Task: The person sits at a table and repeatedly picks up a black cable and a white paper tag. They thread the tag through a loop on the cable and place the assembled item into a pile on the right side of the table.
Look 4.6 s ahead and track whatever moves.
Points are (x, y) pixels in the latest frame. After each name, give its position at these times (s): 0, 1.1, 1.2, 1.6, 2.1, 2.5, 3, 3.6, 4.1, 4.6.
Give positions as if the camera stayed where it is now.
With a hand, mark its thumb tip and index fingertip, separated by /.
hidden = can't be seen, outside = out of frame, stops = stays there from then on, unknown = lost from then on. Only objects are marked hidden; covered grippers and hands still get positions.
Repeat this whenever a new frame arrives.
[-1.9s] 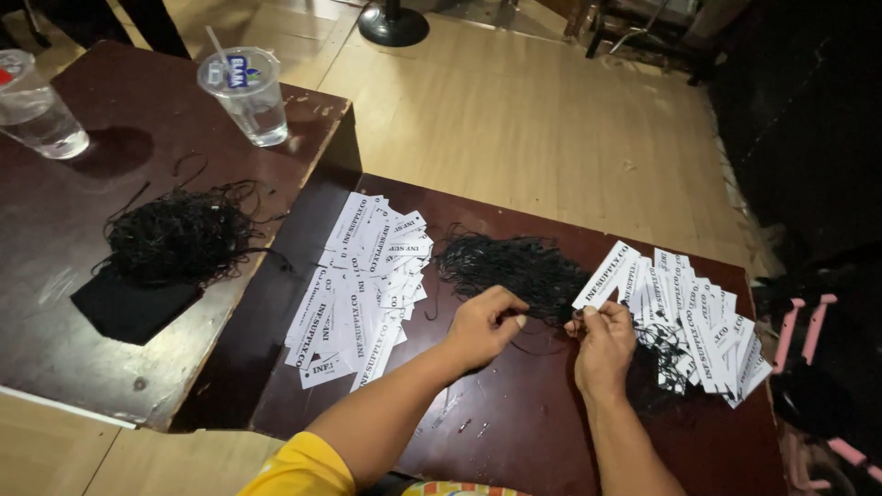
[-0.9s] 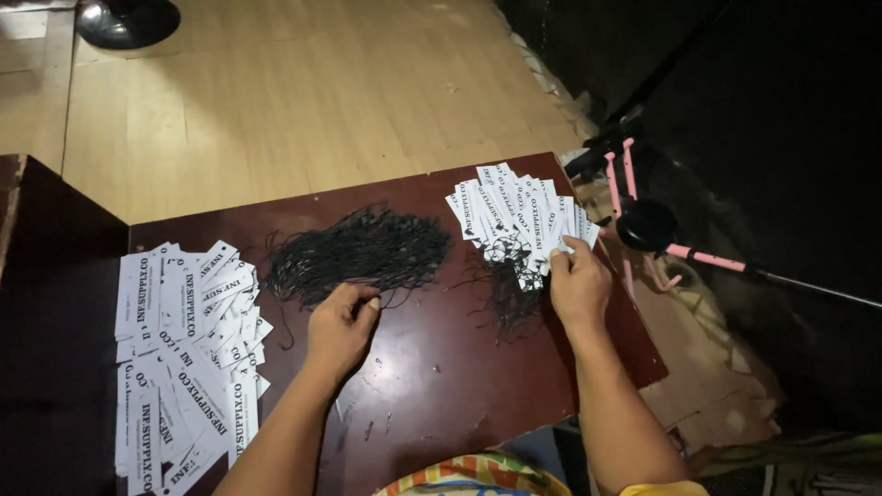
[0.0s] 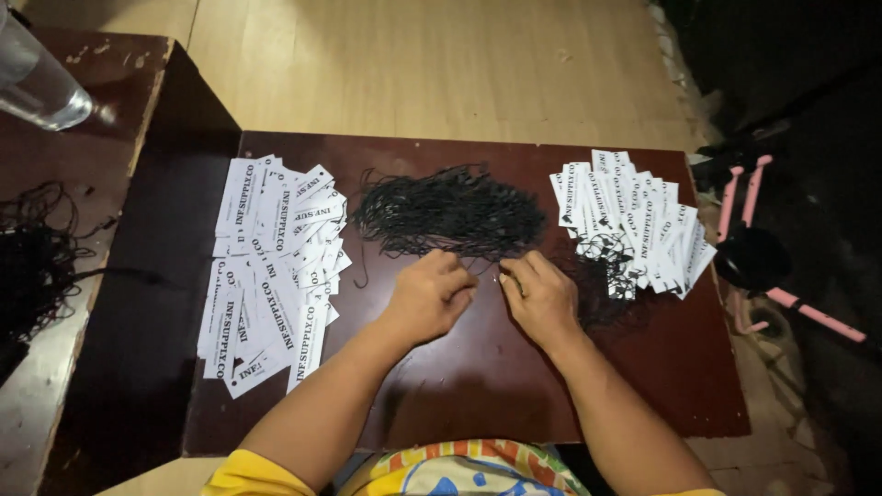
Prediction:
black loop cord: (488, 265) (502, 268) (502, 269) (504, 271) (505, 274) (503, 271) (504, 276) stops
left hand: (475, 291)/(471, 290) (495, 315)/(493, 256) (498, 316)/(494, 259) (499, 318)/(491, 263) (498, 314)/(489, 263) (496, 314)/(488, 263) (495, 313)/(488, 262) (495, 310)/(491, 270) (492, 273)/(487, 274) (494, 261)/(488, 265)
right hand: (503, 273)/(501, 266) (514, 277)/(513, 275) (512, 279)/(513, 278) (514, 281)/(519, 278) (519, 286)/(525, 285) (515, 288)/(515, 281) (519, 289)/(519, 280) (526, 287)/(527, 279) (527, 286)/(531, 284) (524, 280)/(529, 279)

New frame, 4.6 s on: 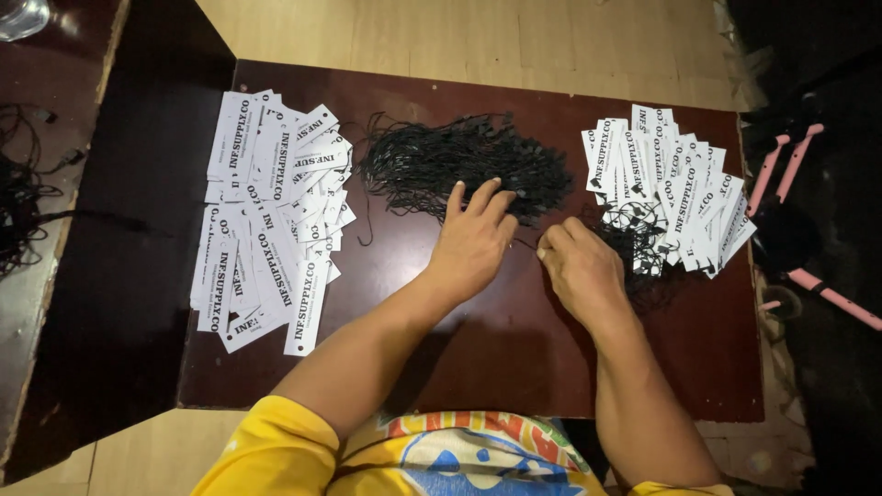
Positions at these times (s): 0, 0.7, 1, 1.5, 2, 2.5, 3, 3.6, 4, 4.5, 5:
left hand: (512, 227)/(505, 230) (508, 230)/(499, 235) (506, 230)/(497, 236) (512, 236)/(498, 240) (515, 239)/(501, 243) (510, 237)/(495, 243) (499, 230)/(487, 230) (502, 236)/(488, 239) (511, 248)/(497, 256) (520, 257)/(502, 259) (496, 232)/(485, 231)
right hand: (542, 248)/(548, 248) (545, 251)/(548, 247) (547, 244)/(547, 245) (522, 247)/(525, 248) (528, 240)/(531, 244) (525, 245)/(523, 230) (540, 233)/(533, 235) (535, 249)/(530, 239) (516, 251)/(518, 258) (510, 252)/(512, 256) (525, 244)/(526, 254)

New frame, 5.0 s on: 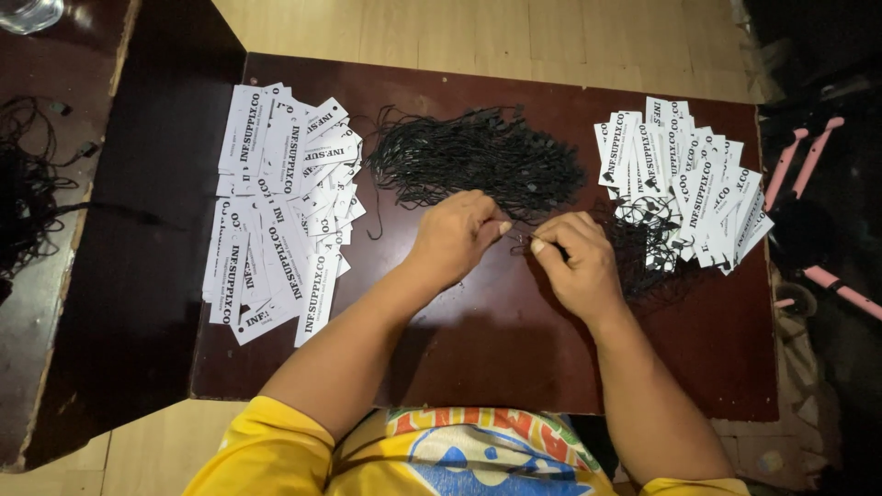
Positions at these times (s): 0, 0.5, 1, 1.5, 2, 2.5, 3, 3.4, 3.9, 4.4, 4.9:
white printed paper tag: (284, 152) (284, 152) (284, 152) (284, 152) (284, 152) (284, 152) (284, 152) (284, 152) (278, 153) (276, 146) (370, 158)
black loop cord: (521, 234) (521, 238) (518, 225) (517, 241) (519, 240) (517, 240) (514, 238) (493, 257) (491, 259) (496, 257) (496, 250)
left hand: (507, 225)/(496, 224) (522, 243)/(516, 240) (496, 205)/(493, 206) (519, 238)/(523, 227) (515, 232)/(518, 228) (514, 239)/(511, 241) (507, 232)/(504, 232) (464, 202)/(455, 200) (293, 172)/(262, 180) (283, 177)/(268, 186) (361, 200)/(357, 162)
right hand: (536, 238)/(538, 248) (523, 243)/(526, 250) (541, 233)/(539, 249) (520, 245)/(525, 231) (525, 239)/(524, 247) (519, 244)/(522, 239) (517, 243)/(517, 246) (498, 254)/(500, 260) (498, 256)/(501, 264) (503, 256)/(505, 260) (501, 249)/(503, 254)

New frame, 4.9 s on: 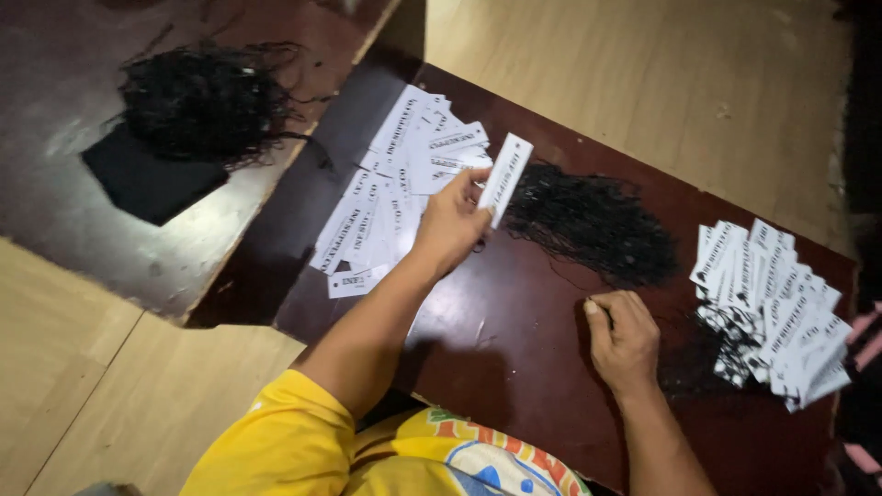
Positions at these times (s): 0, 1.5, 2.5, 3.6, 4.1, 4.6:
white printed paper tag: (503, 180) (583, 307) (583, 311) (576, 317) (572, 324) (584, 336)
black loop cord: (586, 300) (609, 292) stops
left hand: (487, 212)/(493, 180) (601, 291)/(607, 281) (605, 293)/(621, 282) (606, 292)/(616, 290) (594, 294)/(600, 295) (594, 298)/(593, 298)
right hand: (591, 300)/(590, 306) (615, 294)/(612, 303) (618, 294)/(617, 300) (621, 293)/(618, 300) (610, 298)/(609, 302) (618, 301)/(609, 308)

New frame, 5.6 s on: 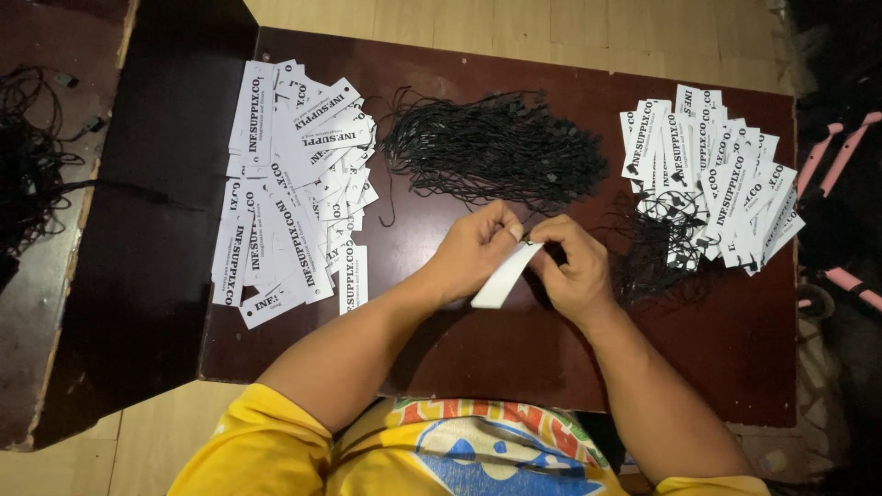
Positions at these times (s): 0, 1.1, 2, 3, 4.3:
white printed paper tag: (506, 274) (534, 216) (537, 209) (594, 175) (773, 203)
black loop cord: (528, 238) (518, 238) (527, 245) (579, 241) (672, 262)
left hand: (516, 230)/(517, 238) (504, 217)/(496, 220) (516, 234)/(506, 236) (542, 264)/(543, 251) (520, 238)/(526, 227)
right hand: (533, 241)/(533, 237) (542, 235)/(547, 242) (545, 233)/(549, 237) (596, 215)/(594, 209) (716, 220)/(733, 227)

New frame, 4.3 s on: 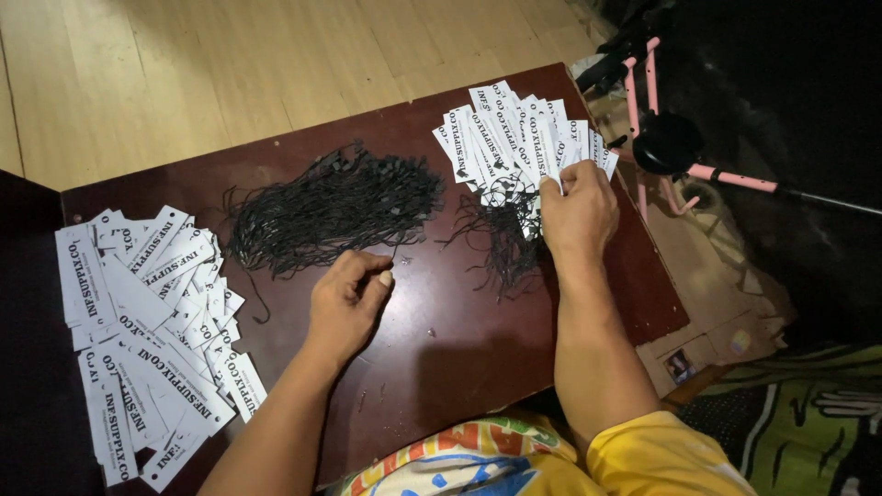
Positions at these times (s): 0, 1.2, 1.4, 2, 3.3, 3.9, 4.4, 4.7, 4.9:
white printed paper tag: (575, 154) (556, 163) stops
black loop cord: (393, 256) (402, 243) (404, 243) (409, 253) (395, 256) (386, 259) (389, 259) (378, 261) (391, 260)
left hand: (388, 274)/(390, 262) (390, 273)/(387, 259) (388, 274)/(387, 264) (406, 282)/(400, 261) (396, 263)/(386, 268) (368, 252)/(357, 255) (395, 265)/(383, 270) (348, 254)/(355, 238) (392, 270)/(389, 241)
right hand: (550, 182)/(565, 182) (426, 246)/(424, 240) (430, 245)/(428, 242) (421, 253)/(427, 255) (403, 262)/(408, 267) (413, 253)/(419, 258) (399, 268)/(386, 255) (402, 258)/(406, 262) (401, 260)/(407, 265)

